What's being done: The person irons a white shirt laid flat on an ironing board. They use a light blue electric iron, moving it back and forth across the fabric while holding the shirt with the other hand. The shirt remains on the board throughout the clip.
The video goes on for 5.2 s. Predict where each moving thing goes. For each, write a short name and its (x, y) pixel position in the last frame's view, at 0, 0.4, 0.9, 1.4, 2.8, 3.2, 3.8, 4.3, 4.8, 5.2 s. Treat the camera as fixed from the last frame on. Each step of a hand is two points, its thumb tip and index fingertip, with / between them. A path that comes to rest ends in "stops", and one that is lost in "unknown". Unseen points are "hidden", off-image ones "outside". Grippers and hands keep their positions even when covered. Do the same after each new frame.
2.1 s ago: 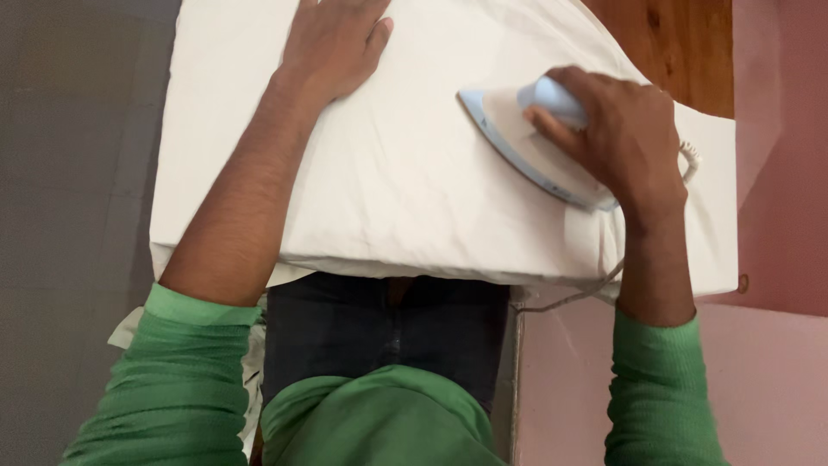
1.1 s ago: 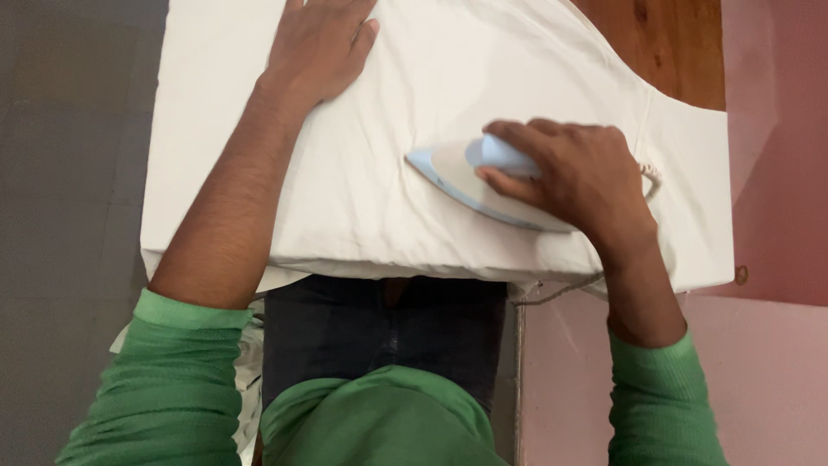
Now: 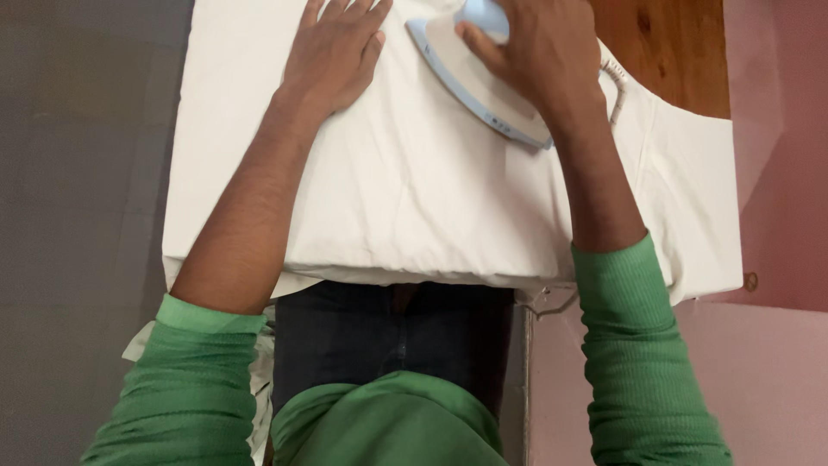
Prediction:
light blue and white electric iron: (492, 75) (472, 132) (458, 194) (457, 226) (471, 129) (476, 91) (472, 93) (469, 94) (437, 148) (413, 172)
left hand: (381, 31)/outside (381, 27)/outside (381, 31)/(386, 10) (386, 36)/(384, 20) (375, 32)/(368, 18) (372, 32)/(368, 15) (371, 33)/(371, 7) (373, 26)/(365, 23) (372, 28)/(360, 34) (370, 29)/(359, 32)
right hand: (468, 38)/(494, 4) (441, 108)/(459, 70) (429, 185)/(444, 149) (428, 232)/(444, 190) (436, 79)/(477, 58) (448, 35)/(485, 15) unknown

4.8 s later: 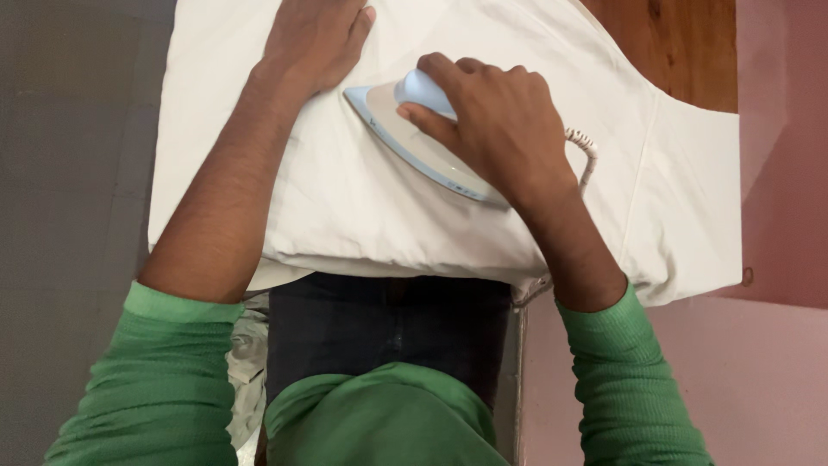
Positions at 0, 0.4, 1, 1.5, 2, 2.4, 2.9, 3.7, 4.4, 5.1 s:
light blue and white electric iron: (437, 137) (412, 163) (437, 217) (479, 185) (515, 98) (531, 69) (539, 124) (572, 220) (618, 107) (652, 74)
right hand: (404, 111)/(436, 72) (377, 152)/(395, 104) (406, 216)/(426, 169) (447, 157)/(484, 126) (488, 53)/(529, 24) (515, 12)/outside (516, 81)/(556, 57) (547, 185)/(581, 160) (608, 52)/(649, 36) (651, 26)/outside

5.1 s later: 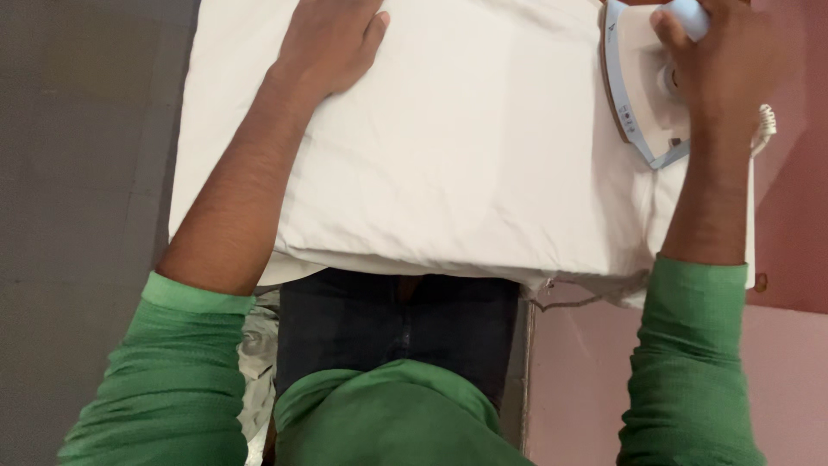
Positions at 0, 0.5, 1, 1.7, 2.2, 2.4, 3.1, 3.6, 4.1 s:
light blue and white electric iron: (662, 80) (597, 181) (532, 233) (527, 166) (528, 122) (525, 109) (527, 64) (525, 95) (534, 167)
left hand: (379, 23)/(372, 14) (381, 23)/(377, 7) (381, 24)/(373, 12) (381, 20)/(376, 8) (382, 19)/outside (383, 20)/(376, 8) (381, 18)/(371, 15) stops
right hand: (662, 32)/(693, 5) (595, 142)/(629, 112) (510, 220)/(533, 185) (502, 129)/(542, 104) (505, 71)/(551, 57) (507, 52)/(549, 43) outside (505, 43)/(540, 20) (508, 137)/(544, 103)

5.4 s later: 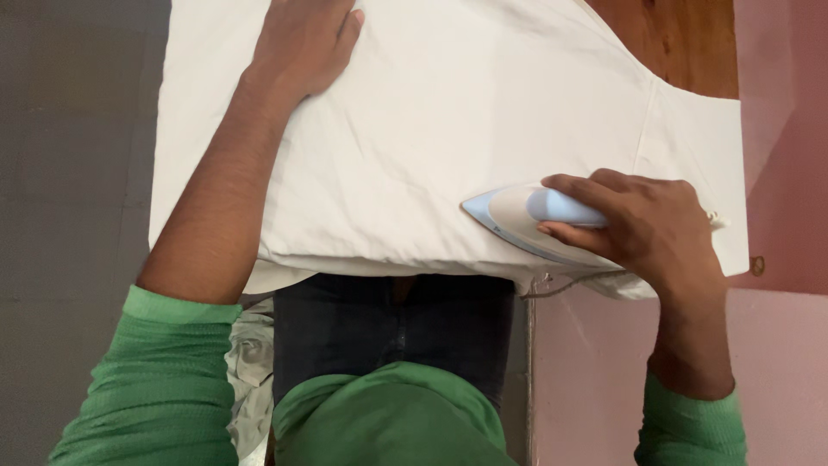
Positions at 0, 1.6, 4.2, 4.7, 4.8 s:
light blue and white electric iron: (567, 225) (466, 170) hidden (464, 104) (459, 107)
right hand: (545, 227)/(553, 185) (431, 129)/(475, 107) unknown

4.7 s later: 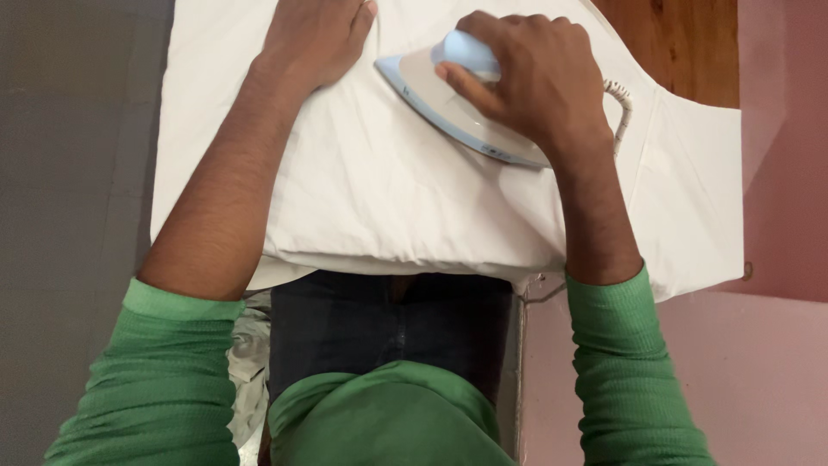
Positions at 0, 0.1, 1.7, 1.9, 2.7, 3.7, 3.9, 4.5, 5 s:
light blue and white electric iron: (474, 106) (469, 109) (413, 181) (405, 182) (480, 202) (571, 185) (578, 171) (603, 110) (618, 72)
right hand: (440, 70)/(468, 33) (438, 77)/(463, 39) (374, 199)/(424, 157) (363, 195)/(422, 157) (444, 190)/(499, 176) (580, 137)/(600, 99) (588, 117)/(603, 93) (622, 48)/(640, 31) (647, 5)/(654, 26)

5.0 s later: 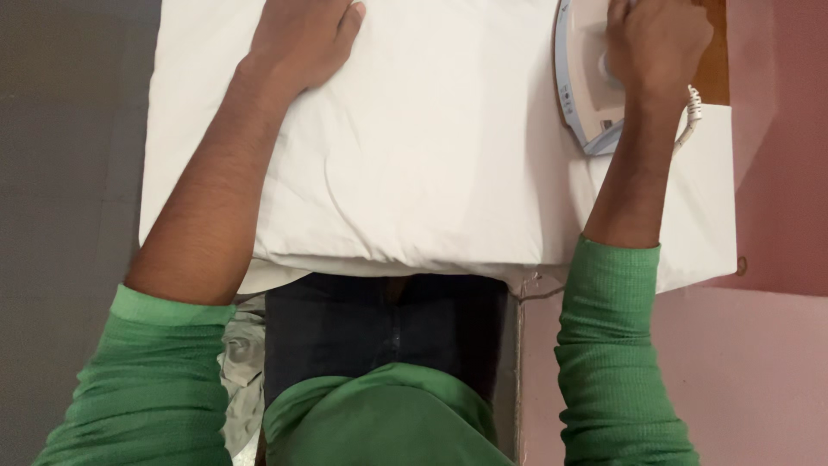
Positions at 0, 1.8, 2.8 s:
light blue and white electric iron: (605, 65) (529, 187) (510, 113)
right hand: outside/(640, 18) (527, 140)/(536, 104) (514, 48)/(529, 10)

